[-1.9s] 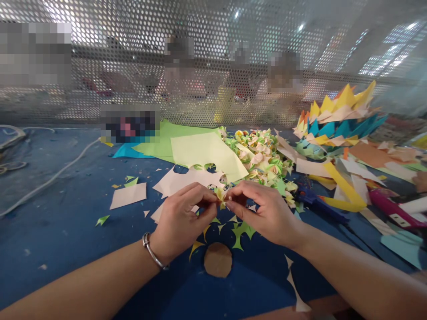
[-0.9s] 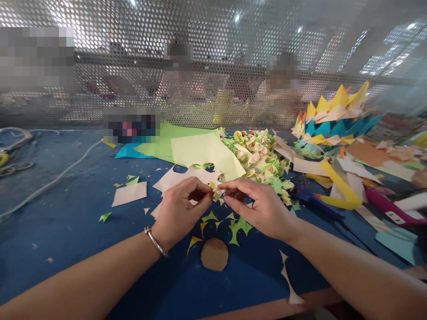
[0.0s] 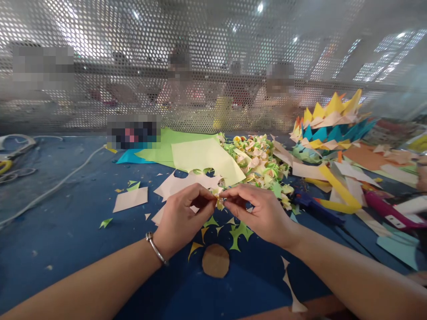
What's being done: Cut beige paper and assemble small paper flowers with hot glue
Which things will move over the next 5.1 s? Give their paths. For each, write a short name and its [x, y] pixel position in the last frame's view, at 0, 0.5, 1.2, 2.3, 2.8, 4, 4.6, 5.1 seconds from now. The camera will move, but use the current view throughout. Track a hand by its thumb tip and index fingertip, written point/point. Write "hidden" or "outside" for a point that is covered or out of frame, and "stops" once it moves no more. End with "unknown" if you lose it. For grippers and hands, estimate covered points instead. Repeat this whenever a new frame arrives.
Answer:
small yellow-green paper flower: [218, 196] [219, 199] [219, 198] [219, 198] [220, 200] [211, 140] hidden hidden
left hand: [210, 202]/[213, 203] [213, 205]/[215, 208] [211, 204]/[214, 207] [213, 200]/[214, 203] [215, 201]/[215, 206] [210, 144]/[212, 140] [142, 131]/[130, 119] [160, 130]/[137, 116]
right hand: [226, 204]/[220, 202] [224, 203]/[223, 204] [224, 202]/[220, 204] [226, 205]/[219, 202] [226, 204]/[220, 203] [228, 219]/[230, 223] [221, 214]/[219, 220] [220, 211]/[218, 218]

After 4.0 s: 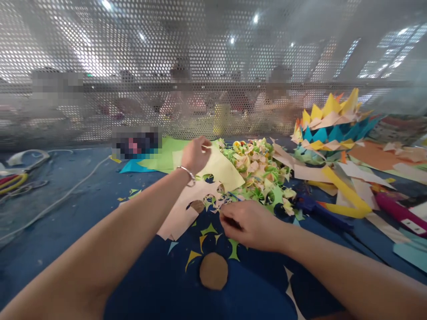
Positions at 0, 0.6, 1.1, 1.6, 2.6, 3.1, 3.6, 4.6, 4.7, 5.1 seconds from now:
left hand: [207, 150]/[210, 146] [144, 141]/[133, 130] [161, 139]/[140, 128] [140, 120]/[135, 118] [221, 207]/[225, 207] [185, 188]/[188, 189] [193, 199]/[197, 199] [203, 205]/[196, 203] [203, 205]/[195, 205] [197, 197]/[196, 202]
right hand: [226, 226]/[228, 230] [219, 221]/[217, 227] [217, 218]/[216, 226] [218, 220]/[216, 227] [243, 207]/[247, 209] [254, 219]/[256, 221] [256, 186]/[258, 188] [251, 185]/[261, 194] [252, 182]/[261, 191] [250, 187]/[253, 190]

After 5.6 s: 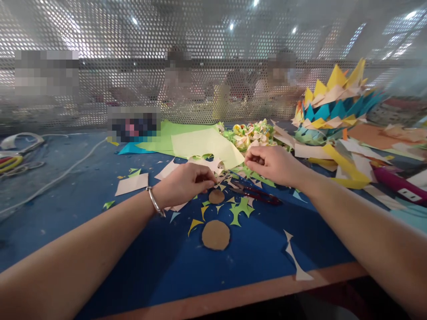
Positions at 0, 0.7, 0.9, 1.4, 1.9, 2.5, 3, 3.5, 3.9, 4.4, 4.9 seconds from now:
beige paper sheet with cutouts: [193, 166] [193, 166] [193, 166] [193, 166] [196, 163] [201, 158] [210, 152] [220, 140] [197, 132] [205, 136] [213, 141]
large cardboard circle: [216, 235] [216, 235] [216, 235] [216, 235] [216, 235] [216, 235] [216, 235] [216, 235] [216, 235] [216, 199] [226, 176]
left hand: [213, 183]/[215, 186] [180, 163]/[181, 165] [180, 162]/[180, 164] [188, 171]/[181, 166] unknown
right hand: [248, 164]/[249, 167] [247, 181]/[251, 183] [249, 179]/[253, 181] [251, 176]/[253, 179] [250, 176]/[255, 179] [242, 160]/[239, 163] [233, 159]/[233, 166] [238, 149]/[241, 157] [215, 207]/[216, 200] [220, 190]/[222, 191] [230, 166]/[230, 165]

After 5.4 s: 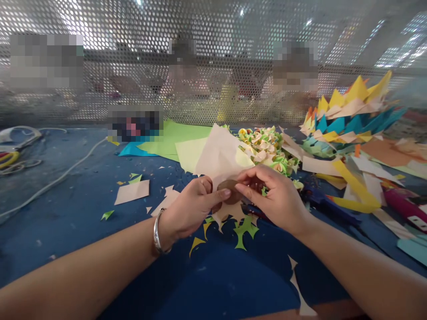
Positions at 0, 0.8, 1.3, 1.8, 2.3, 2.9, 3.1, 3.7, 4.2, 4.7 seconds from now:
beige paper sheet with cutouts: [222, 163] [214, 159] [197, 156] [193, 154] [192, 155] [199, 162] [206, 164] [196, 159] [196, 160] [200, 163]
large cardboard circle: [230, 191] [226, 189] [212, 174] [210, 171] [210, 172] [215, 174] [223, 179] [220, 176] [222, 178] [227, 182]
dark red thread snips: [256, 212] [256, 212] [253, 209] [252, 209] [252, 200] [251, 189] [252, 186] [248, 189] stops
left hand: [235, 191]/[213, 197] [229, 189]/[208, 207] [219, 175]/[216, 181] [216, 172]/[216, 178] [216, 171]/[216, 178] [223, 175]/[220, 183] [229, 179]/[217, 196] [226, 176]/[221, 193] [226, 177]/[229, 185] [231, 184]/[230, 197]
right hand: [239, 186]/[240, 183] [239, 187]/[246, 192] [253, 205]/[258, 208] [262, 208]/[258, 208] [259, 205]/[254, 202] [246, 186]/[256, 195] [245, 189]/[255, 195] [243, 180]/[246, 203] [243, 175]/[252, 193] [242, 176]/[253, 194]

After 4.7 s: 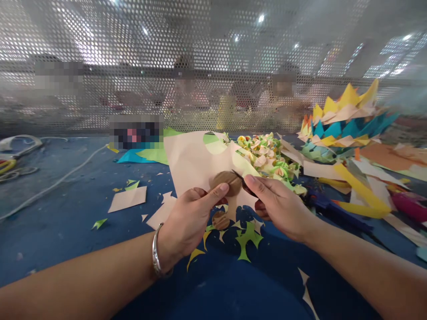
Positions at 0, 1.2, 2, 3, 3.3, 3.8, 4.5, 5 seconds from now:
beige paper sheet with cutouts: [199, 164] [211, 160] [214, 156] [216, 158] [222, 159] [220, 150] [233, 151] [238, 152]
large cardboard circle: [227, 184] [227, 188] [226, 189] [223, 190] [227, 195] [222, 186] [228, 191] [227, 191]
left hand: [232, 185]/[231, 199] [234, 187]/[204, 205] [235, 189]/[216, 206] [231, 189]/[224, 188] [238, 198]/[230, 195] [233, 187]/[231, 188] [239, 194]/[239, 194] [238, 193]/[237, 194]
right hand: [243, 176]/[256, 197] [245, 179]/[257, 200] [245, 180]/[259, 201] [237, 193]/[247, 199] [236, 200]/[242, 194] [249, 180]/[247, 199] [245, 183]/[256, 205] [246, 184]/[257, 205]

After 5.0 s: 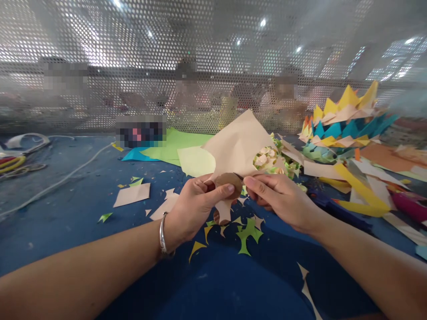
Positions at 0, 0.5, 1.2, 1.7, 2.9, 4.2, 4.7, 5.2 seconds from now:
beige paper sheet with cutouts: [239, 148] [246, 148] [247, 149] [253, 152] [251, 160] [252, 162] [252, 160] [252, 156]
left hand: [239, 188]/[238, 189] [240, 189]/[240, 188] [238, 188]/[239, 192] [239, 189]/[239, 194] [239, 196]/[238, 199] [243, 195]/[236, 194] [235, 185]/[233, 187] [232, 181]/[230, 180]
right hand: [246, 179]/[257, 200] [246, 180]/[257, 201] [245, 180]/[257, 200] [246, 179]/[261, 200] [245, 183]/[259, 202] [240, 192]/[244, 197] [249, 181]/[250, 199] [250, 177]/[255, 199]

